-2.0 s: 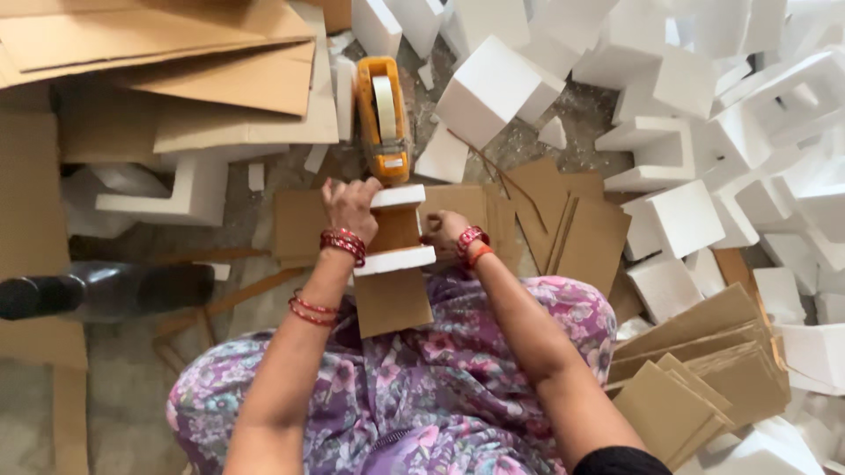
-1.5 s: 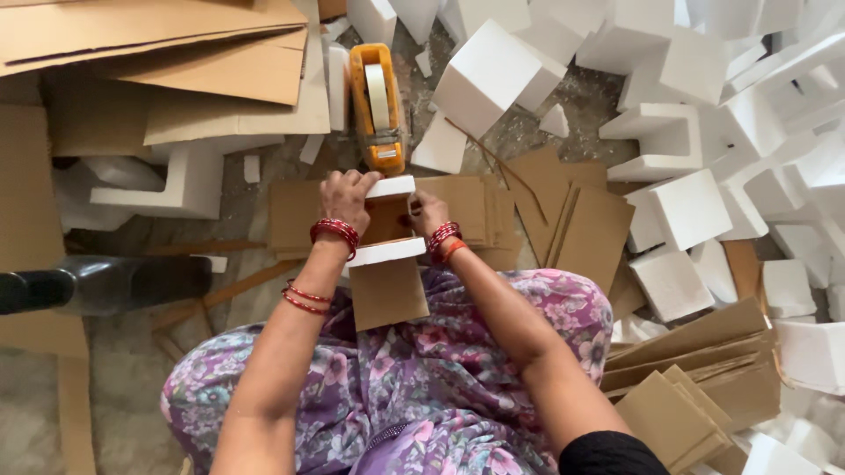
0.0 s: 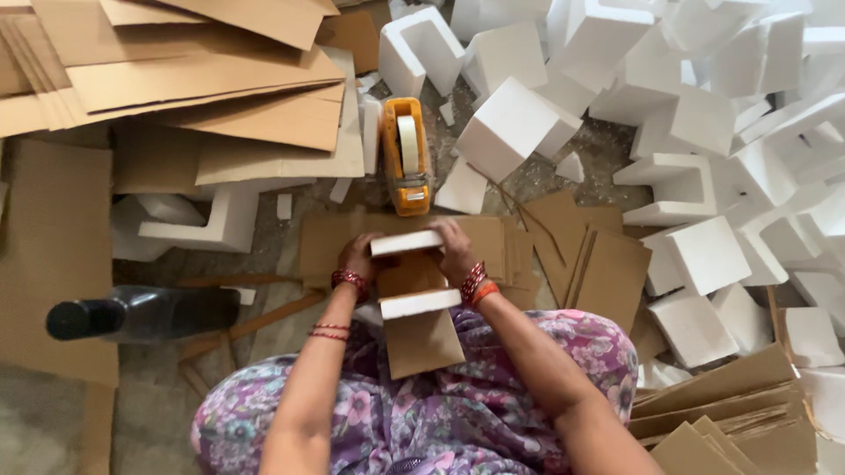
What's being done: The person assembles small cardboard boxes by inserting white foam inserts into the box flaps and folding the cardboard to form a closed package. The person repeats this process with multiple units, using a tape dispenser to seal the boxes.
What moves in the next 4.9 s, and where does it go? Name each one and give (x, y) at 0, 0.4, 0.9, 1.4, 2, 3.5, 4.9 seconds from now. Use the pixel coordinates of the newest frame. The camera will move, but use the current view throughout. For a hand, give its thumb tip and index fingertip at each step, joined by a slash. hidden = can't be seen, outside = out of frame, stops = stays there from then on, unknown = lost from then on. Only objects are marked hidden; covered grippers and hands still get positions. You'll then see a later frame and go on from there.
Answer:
U-shaped white foam insert with cardboard wrap: (412, 276) (414, 269) (415, 269) (415, 265) (411, 268) (408, 276) (423, 301)
left hand: (394, 258)/(385, 239) (401, 255)/(399, 224) (401, 245)/(416, 223) (400, 247)/(413, 222) (395, 246)/(409, 224) (389, 254)/(407, 235) (378, 291)/(392, 267)
right hand: (426, 245)/(427, 226) (425, 244)/(427, 224) (426, 246)/(422, 216) (415, 177)/(421, 189) (434, 263)/(435, 264) (415, 218)/(416, 218) (442, 268)/(448, 247)

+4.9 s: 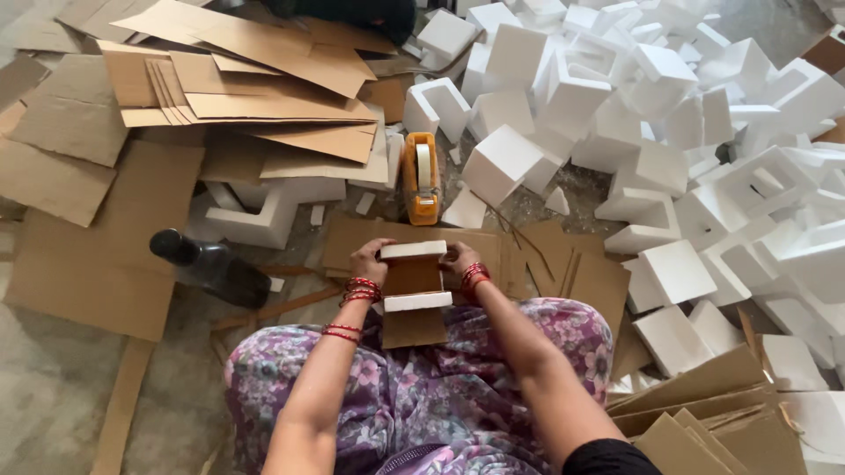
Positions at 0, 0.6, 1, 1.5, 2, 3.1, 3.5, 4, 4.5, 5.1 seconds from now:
U-shaped white foam insert with cardboard wrap: (416, 278) (424, 247) (426, 245) (428, 245) (431, 250) (432, 260) (433, 262) (436, 269) (438, 267) (429, 251)
left hand: (378, 257)/(392, 237) (401, 228)/(408, 209) (412, 224)/(412, 205) (404, 225)/(415, 206) (400, 228)/(417, 208) (421, 243)/(418, 228) (420, 246)/(419, 229) (409, 230)/(416, 222) (426, 251)/(419, 236) (387, 227)/(401, 240)
right hand: (435, 257)/(441, 240) (433, 188)/(436, 190) (417, 180)/(421, 190) (425, 233)/(423, 240) (421, 251)/(418, 251) (415, 196)/(417, 204) (415, 204)/(422, 210) (424, 242)/(432, 238) (433, 239)/(435, 223) (455, 243)/(471, 236)

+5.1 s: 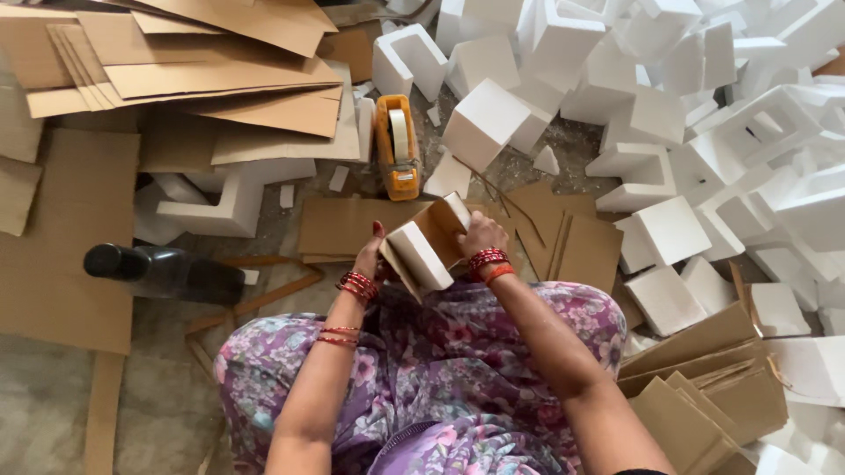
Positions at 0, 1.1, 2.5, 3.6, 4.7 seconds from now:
U-shaped white foam insert with cardboard wrap: (426, 244) (388, 241) (396, 248) stops
left hand: (377, 223)/(393, 232) (363, 213)/(386, 190) (370, 223)/(388, 204) stops
right hand: (455, 233)/(471, 223) (430, 238)/(428, 208) (425, 242)/(430, 235) (413, 211)/(408, 200) (418, 219)/(416, 202)

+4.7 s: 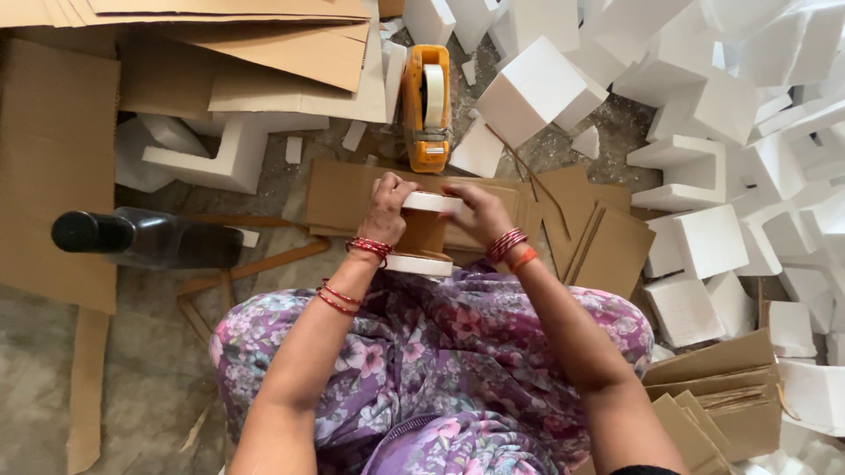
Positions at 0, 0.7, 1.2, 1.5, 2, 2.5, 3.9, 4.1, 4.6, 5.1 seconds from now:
U-shaped white foam insert with cardboard wrap: (422, 234) (428, 225) (428, 225) (426, 226) (425, 225) (424, 227) (427, 231) (428, 227) (447, 220) (448, 221)
left hand: (395, 205)/(416, 184) (412, 199)/(431, 183) (413, 197)/(431, 183) (412, 197)/(431, 182) (410, 199)/(432, 183) (405, 207)/(427, 189) (406, 205)/(427, 191) (395, 206)/(415, 187) (429, 200)/(429, 178) (432, 197)/(435, 176)
right hand: (447, 209)/(447, 189) (457, 144)/(459, 145) (458, 184)/(459, 190) (455, 228)/(454, 230) (447, 208)/(458, 201) (457, 172)/(456, 173) (445, 222)/(451, 178) (434, 208)/(447, 185) (460, 140)/(462, 140) (447, 186)/(443, 192)

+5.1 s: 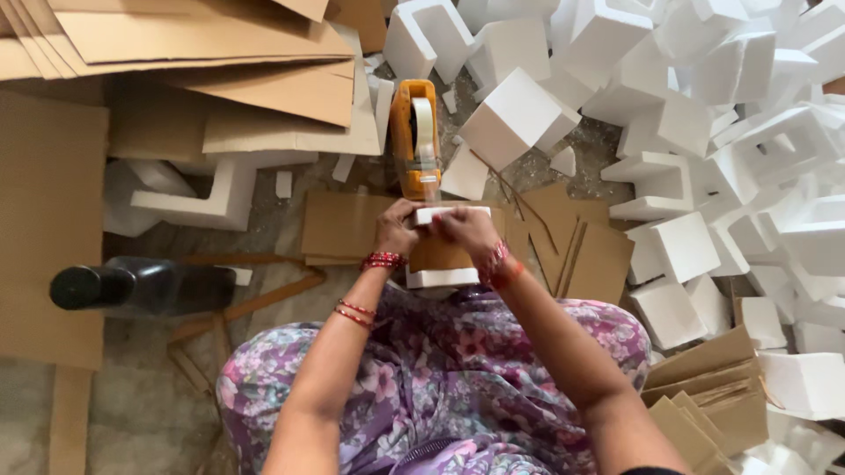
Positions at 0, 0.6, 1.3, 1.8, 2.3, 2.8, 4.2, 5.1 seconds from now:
left hand: (427, 225)/(429, 205) (421, 229)/(435, 209) (430, 239)/(427, 218) (433, 241)/(425, 219) (435, 243)/(425, 221) (430, 239)/(423, 207) (414, 248)/(418, 221) (425, 230)/(428, 214)
right hand: (439, 213)/(436, 219) (435, 247)/(433, 252) (447, 244)/(450, 245) (428, 181)/(429, 193) (426, 194)/(434, 200) (429, 219)/(440, 208) (471, 214)/(470, 193) (454, 235)/(452, 233)

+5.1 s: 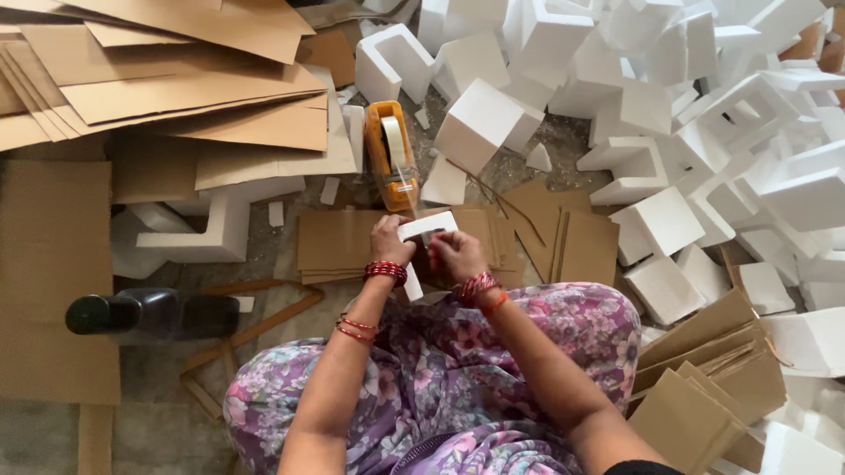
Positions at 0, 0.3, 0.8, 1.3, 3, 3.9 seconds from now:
U-shaped white foam insert with cardboard wrap: (430, 251) (434, 252) (432, 256) (433, 276) (401, 275) (419, 271)
left hand: (408, 239)/(409, 224) (408, 240)/(409, 223) (408, 251)/(407, 231) (414, 259)/(409, 238) (387, 263)/(383, 243) (397, 258)/(389, 237)
right hand: (434, 239)/(432, 239) (434, 264)/(431, 258) (416, 252)/(418, 242) (373, 264)/(379, 249) (401, 240)/(403, 239) (392, 208)/(398, 211)

